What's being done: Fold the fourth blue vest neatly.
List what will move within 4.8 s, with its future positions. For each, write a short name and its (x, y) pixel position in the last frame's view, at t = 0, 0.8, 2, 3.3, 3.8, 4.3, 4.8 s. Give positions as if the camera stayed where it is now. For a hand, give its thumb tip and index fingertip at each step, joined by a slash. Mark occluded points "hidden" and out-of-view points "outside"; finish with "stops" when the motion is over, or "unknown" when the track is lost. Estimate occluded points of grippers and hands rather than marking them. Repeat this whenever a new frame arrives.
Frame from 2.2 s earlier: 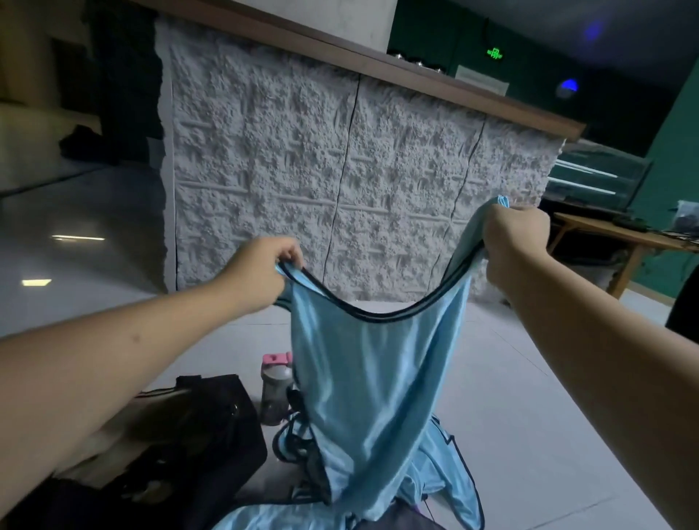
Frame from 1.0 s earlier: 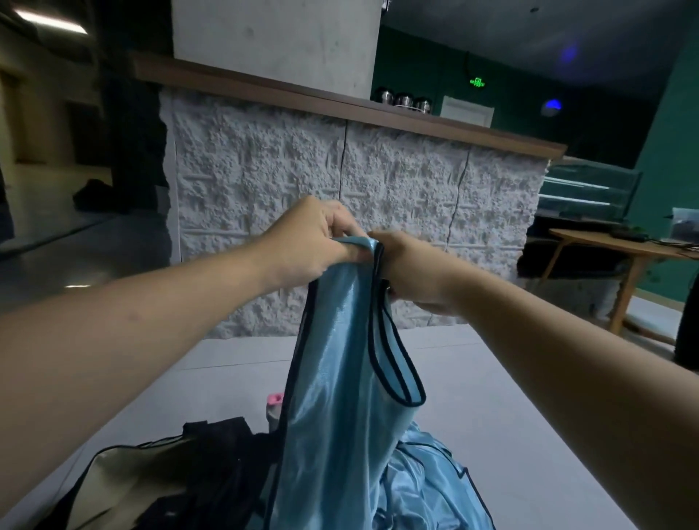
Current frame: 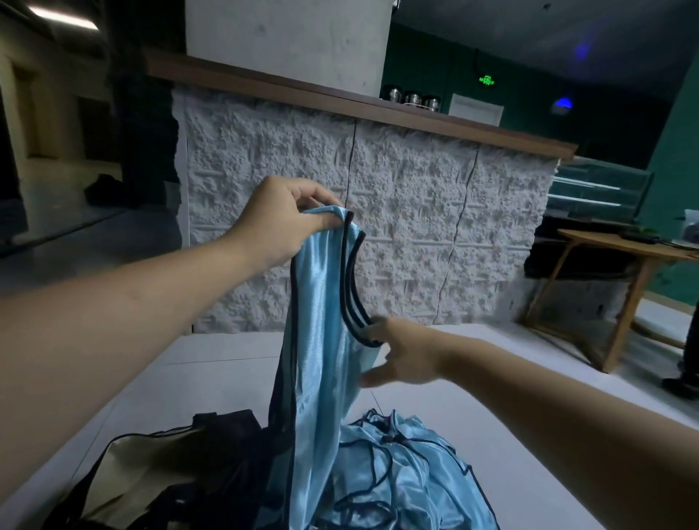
light blue satin vest with black trim: (317, 382) (371, 397) (345, 369) (302, 389) (327, 381) (319, 430) (314, 484)
left hand: (345, 220)/(343, 211) (282, 230)/(267, 225) (329, 285)/(334, 293) (306, 286)/(310, 284) (297, 310)/(290, 308) (284, 351)/(281, 359) (274, 432)/(271, 440)
right hand: (356, 377)/(350, 337) (381, 331)/(364, 308) (382, 297)/(365, 308) (386, 316)/(372, 303) (377, 340)/(386, 340) (372, 386)/(379, 381) (363, 454)/(380, 459)

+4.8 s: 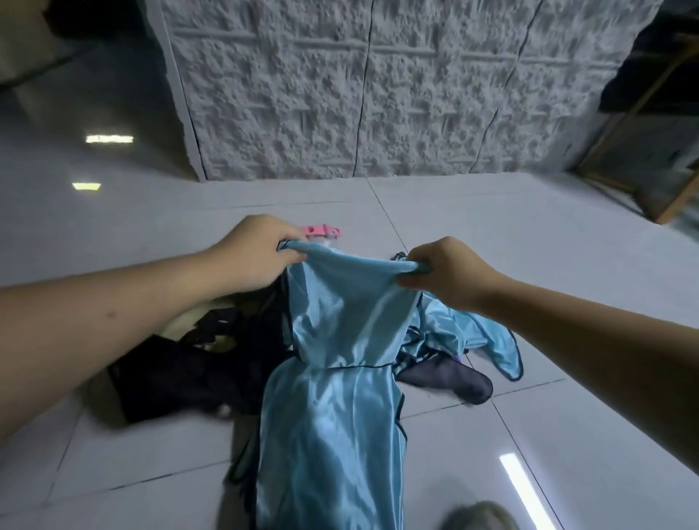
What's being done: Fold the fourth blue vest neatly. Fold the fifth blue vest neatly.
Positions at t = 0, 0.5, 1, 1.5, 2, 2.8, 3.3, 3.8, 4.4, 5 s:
light blue satin vest with black trim: (347, 308) (333, 397) (329, 424) (341, 347) stops
light blue satin vest with black trim: (385, 308) (385, 308) (385, 308) (385, 308) (385, 308) (385, 308) (360, 301) (336, 277) (362, 264) (353, 271)
left hand: (301, 257)/(299, 264) (284, 443)/(279, 443) (306, 522)/(270, 497) (336, 479)/(336, 398) (355, 408)/(363, 356) (365, 269)/(375, 302) (348, 286)/(362, 284) (297, 236)/(309, 239) (398, 274)/(384, 280) (359, 249)/(360, 244)
right hand: (402, 280)/(422, 284) (390, 438)/(386, 431) (380, 524)/(391, 522) (341, 494)/(349, 411) (363, 388)/(367, 382) (365, 321)/(357, 319) (371, 337)/(398, 292) (397, 295)/(392, 300) (389, 219)/(378, 223) (373, 277)/(389, 283)

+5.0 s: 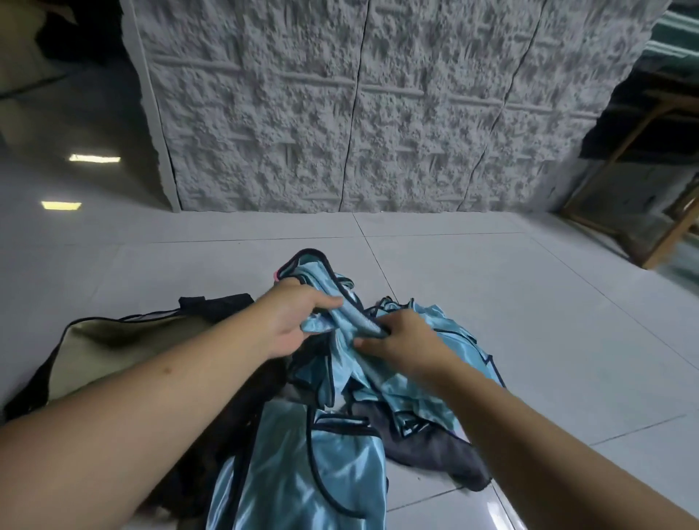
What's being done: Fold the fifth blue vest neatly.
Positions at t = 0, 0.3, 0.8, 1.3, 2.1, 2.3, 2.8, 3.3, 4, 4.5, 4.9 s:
light blue satin vest with black trim: (333, 328) (343, 314) (337, 253) (360, 294) (334, 316) (340, 308) (307, 290) (309, 292) (296, 267) (326, 291) (355, 287)
left hand: (339, 310)/(340, 303) (268, 270)/(283, 275) (205, 15)/(195, 10) (220, 4)/(199, 33) outside/(364, 35) (323, 88)/(342, 49) outside outside outside outside (207, 74)/(339, 169)
right hand: (355, 344)/(374, 353) (409, 245)/(423, 248) (550, 15)/(561, 10) outside outside/(319, 22) outside/(329, 1) (353, 260)/(312, 213) (392, 235)/(398, 232) (340, 193)/(372, 138) (383, 164)/(350, 187) (413, 91)/(369, 125)

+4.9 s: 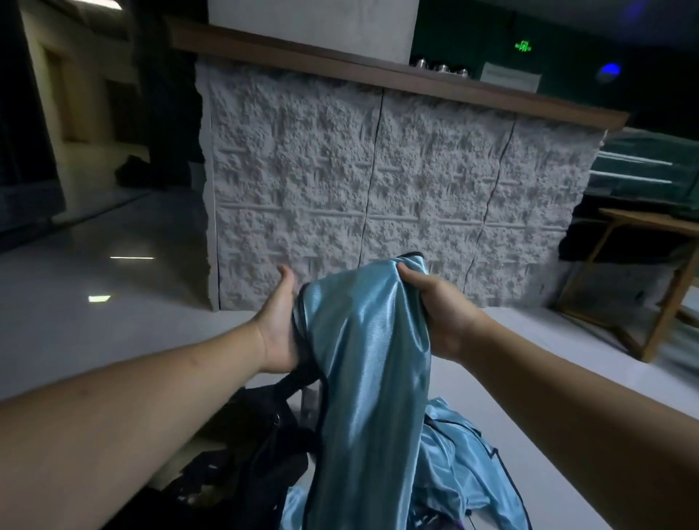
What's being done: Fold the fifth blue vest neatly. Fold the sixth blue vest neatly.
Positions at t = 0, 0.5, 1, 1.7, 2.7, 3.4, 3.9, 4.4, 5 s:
light blue satin vest with black trim: (366, 377) (407, 381) (383, 396) (362, 401) (356, 511) outside outside outside outside
left hand: (289, 260)/(355, 303) (375, 298)/(380, 294) (338, 341)/(343, 331) (353, 296)/(335, 308) (293, 431)/(293, 429) (298, 529)/(291, 514) (306, 511)/(302, 483) outside/(344, 509) outside/(327, 514)
right hand: (393, 269)/(372, 282) (445, 274)/(409, 289) (399, 316)/(392, 318) (404, 324)/(407, 316) (390, 449)/(397, 444) outside (371, 529)/(371, 525) outside/(359, 501) outside/(359, 512)

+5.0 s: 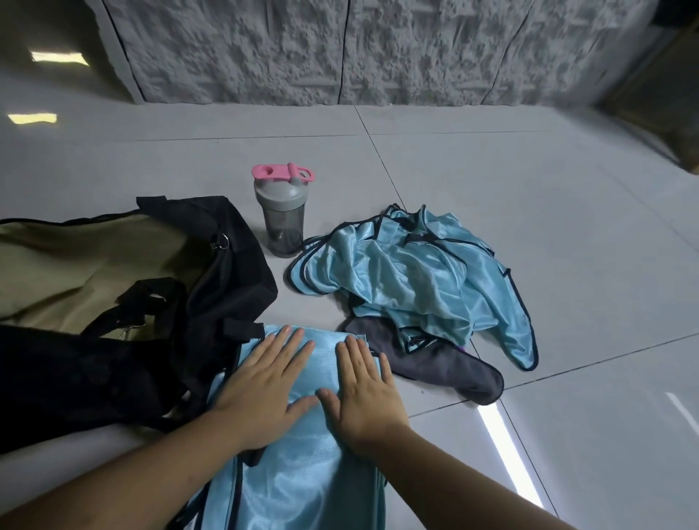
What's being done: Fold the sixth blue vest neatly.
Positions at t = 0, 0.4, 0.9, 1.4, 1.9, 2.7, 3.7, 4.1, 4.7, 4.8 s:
light blue satin vest with black trim: (388, 273) (388, 273) (377, 270) (363, 304) (356, 301) (344, 185) (379, 197) (318, 142) (224, 133) (240, 140)
left hand: (316, 394)/(305, 342) (323, 376)/(317, 322) (381, 323)/(367, 315) (362, 316)/(362, 294) (341, 298)/(332, 263) (317, 154)/(246, 48) unknown
right hand: (322, 383)/(344, 340) (351, 349)/(355, 322) (409, 314)/(416, 318) (398, 291)/(425, 285) (381, 313)/(381, 320) (374, 154)/(364, 125) outside unknown

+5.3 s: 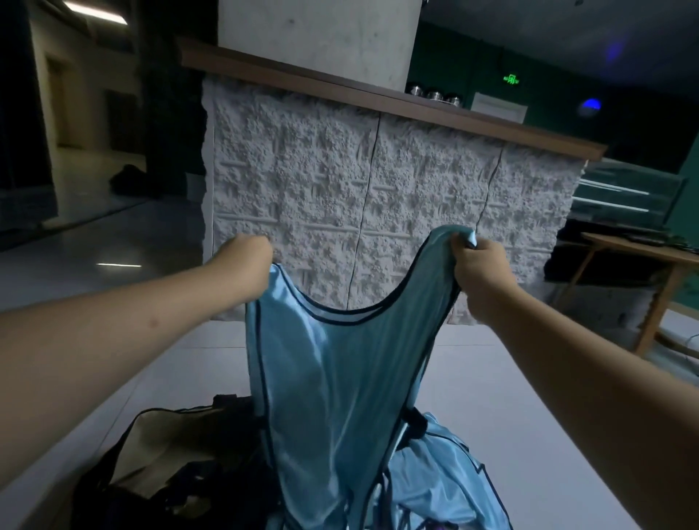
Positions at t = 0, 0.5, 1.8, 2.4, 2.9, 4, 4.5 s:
light blue satin vest with black trim: (339, 393) (368, 349) (334, 363) (356, 354) (371, 341) (351, 339) (338, 322)
left hand: (247, 271)/(258, 274) (222, 231)/(241, 218) (350, 181)/(353, 215) (376, 245)/(341, 184) (354, 294)/(349, 289) (348, 248)/(360, 275) (341, 222)/(355, 244)
right hand: (455, 234)/(445, 253) (499, 200)/(491, 222) (345, 194)/(341, 244) (388, 241)/(378, 233) (425, 203)/(423, 197) (460, 196)/(422, 231) (410, 239)/(358, 285)

